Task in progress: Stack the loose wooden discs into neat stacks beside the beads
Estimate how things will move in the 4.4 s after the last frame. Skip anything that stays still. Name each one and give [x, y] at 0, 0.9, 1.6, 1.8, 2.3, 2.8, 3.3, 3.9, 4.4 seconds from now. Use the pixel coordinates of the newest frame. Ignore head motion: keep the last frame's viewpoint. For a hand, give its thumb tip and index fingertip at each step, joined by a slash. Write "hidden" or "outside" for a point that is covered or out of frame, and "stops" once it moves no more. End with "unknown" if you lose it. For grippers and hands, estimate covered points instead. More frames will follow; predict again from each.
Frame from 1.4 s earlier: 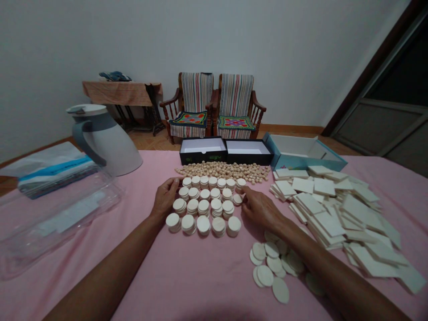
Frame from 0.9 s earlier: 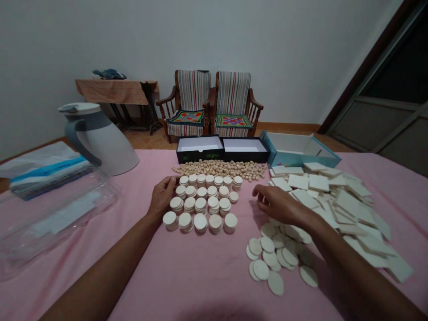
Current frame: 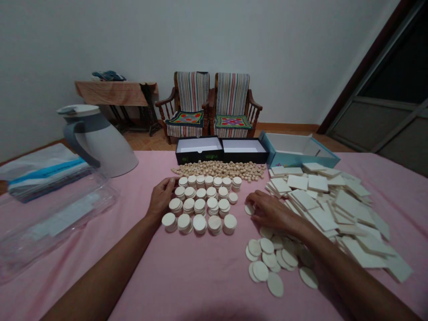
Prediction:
round wooden disc: [249, 209] [233, 196] [233, 196] [233, 196] hidden hidden hidden hidden hidden
round wooden disc: hidden hidden [256, 207] [256, 210] [234, 195] [234, 195] [234, 195] [234, 195] hidden
round wooden disc: hidden hidden hidden hidden hidden hidden [254, 212] [245, 200] [233, 195]
right hand: [257, 214]/[248, 207] [255, 200]/[250, 197] [260, 214]/[254, 207] [263, 214]/[256, 209] [237, 199]/[234, 194] [267, 225]/[259, 220] [264, 216]/[250, 214] [255, 206]/[244, 198] [247, 197]/[238, 192]

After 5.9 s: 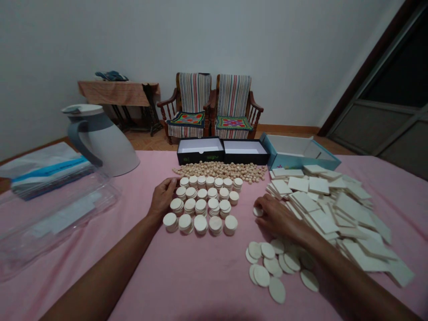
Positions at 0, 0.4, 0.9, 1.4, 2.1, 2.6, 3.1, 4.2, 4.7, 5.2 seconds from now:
round wooden disc: [258, 210] [249, 197] [235, 194] stops
round wooden disc: [255, 250] [255, 250] [255, 250] [255, 249] [245, 201] [244, 200] [245, 200] hidden hidden hidden
round wooden disc: hidden hidden hidden hidden [262, 240] [262, 240] [261, 239] [245, 199] stops
right hand: [262, 219]/[258, 211] [254, 203]/[247, 196] [247, 199]/[239, 190] [269, 259]/[249, 248] [256, 200]/[245, 194] [247, 200]/[241, 197] [273, 243]/[260, 234] [250, 202]/[245, 197] [268, 209]/[260, 205] [280, 227]/[276, 225]

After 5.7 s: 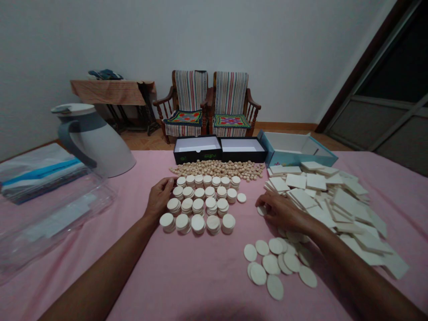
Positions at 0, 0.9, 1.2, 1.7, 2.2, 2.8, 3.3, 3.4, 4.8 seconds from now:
round wooden disc: [261, 210] [242, 196] [242, 196] [242, 196] hidden hidden hidden hidden hidden
round wooden disc: [262, 247] [262, 247] [261, 247] [255, 214] [245, 193] stops
right hand: [270, 215]/[259, 208] [260, 224]/[256, 223] [273, 251]/[262, 244] [263, 221]/[254, 211] [247, 197]/[248, 194] [240, 200]/[241, 192] [245, 200]/[244, 191] [257, 201]/[256, 196] [276, 221]/[261, 213]

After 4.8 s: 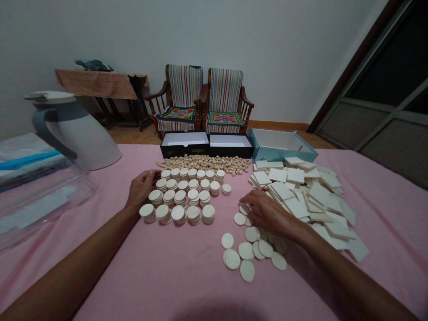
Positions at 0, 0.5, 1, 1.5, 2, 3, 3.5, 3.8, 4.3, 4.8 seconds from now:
round wooden disc: [245, 209] [240, 200] [226, 186] [225, 188] [225, 188] hidden hidden hidden hidden hidden
round wooden disc: [239, 218] [239, 218] [239, 218] [239, 218] [240, 219] [225, 187] [225, 187] [225, 187] hidden hidden
round wooden disc: hidden hidden hidden hidden hidden [246, 208] [242, 205] [233, 186] [225, 185] [225, 185]
right hand: [255, 212]/[241, 205] [243, 205]/[240, 199] [229, 191]/[227, 185] [231, 193]/[227, 190] [247, 224]/[233, 217] [239, 190]/[236, 188] [250, 209]/[241, 204] [236, 189]/[235, 185] [233, 185]/[233, 182] [254, 219]/[240, 216]

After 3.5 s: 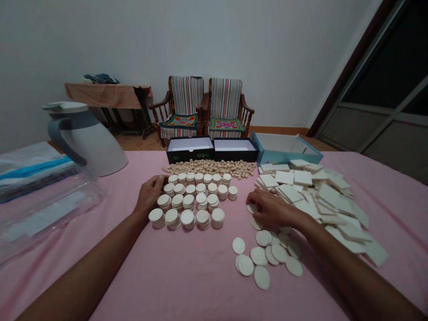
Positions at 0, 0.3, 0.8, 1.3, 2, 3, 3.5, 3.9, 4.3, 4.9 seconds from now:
round wooden disc: [251, 208] [241, 189] [233, 188] [233, 188] [233, 188] hidden hidden hidden hidden hidden
round wooden disc: [257, 224] [257, 224] [257, 224] [254, 222] [243, 194] [233, 187] stops
round wooden disc: hidden hidden hidden hidden [258, 236] [258, 236] [232, 206] [228, 209] [225, 207] [225, 207]
right hand: [259, 212]/[250, 207] [245, 192]/[242, 187] [241, 188]/[241, 185] [264, 222]/[250, 220] [249, 200]/[243, 193] [266, 243]/[253, 230] [234, 212]/[234, 205] [234, 213]/[234, 211] [230, 212]/[232, 208] [246, 245]/[233, 239]

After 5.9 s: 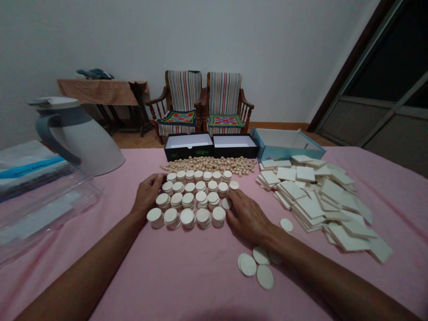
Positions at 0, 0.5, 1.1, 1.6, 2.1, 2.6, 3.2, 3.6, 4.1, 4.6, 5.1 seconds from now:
round wooden disc: [248, 265] [248, 265] [248, 265] [248, 265] [241, 250] [235, 225] stops
round wooden disc: [242, 262] [242, 262] [242, 262] [242, 262] [238, 256] [230, 240] stops
round wooden disc: [265, 276] [265, 276] [265, 276] [265, 276] [265, 276] [265, 276] [242, 240] stops
round wooden disc: [261, 256] [261, 256] [261, 256] [261, 256] [261, 255] [260, 255] [247, 226] [246, 224] [246, 224] hidden hidden
round wooden disc: hidden hidden hidden hidden hidden hidden hidden [298, 264] [261, 214] [241, 212] [228, 204]
left hand: [165, 175]/[170, 177] [165, 175]/[170, 177] [165, 175]/[170, 177] [166, 174]/[170, 177] [165, 175]/[170, 177] [162, 175]/[167, 176] [143, 193]/[145, 188] [152, 192]/[155, 191] [153, 193]/[157, 193] stops
right hand: [230, 211]/[225, 202] [228, 211]/[224, 202] [228, 211]/[222, 199] [234, 212]/[225, 199] [254, 258]/[237, 252] [264, 254]/[253, 225] [255, 240]/[244, 214] [312, 264]/[307, 267] [271, 224]/[263, 223] [247, 219]/[237, 210] [239, 206]/[227, 200]

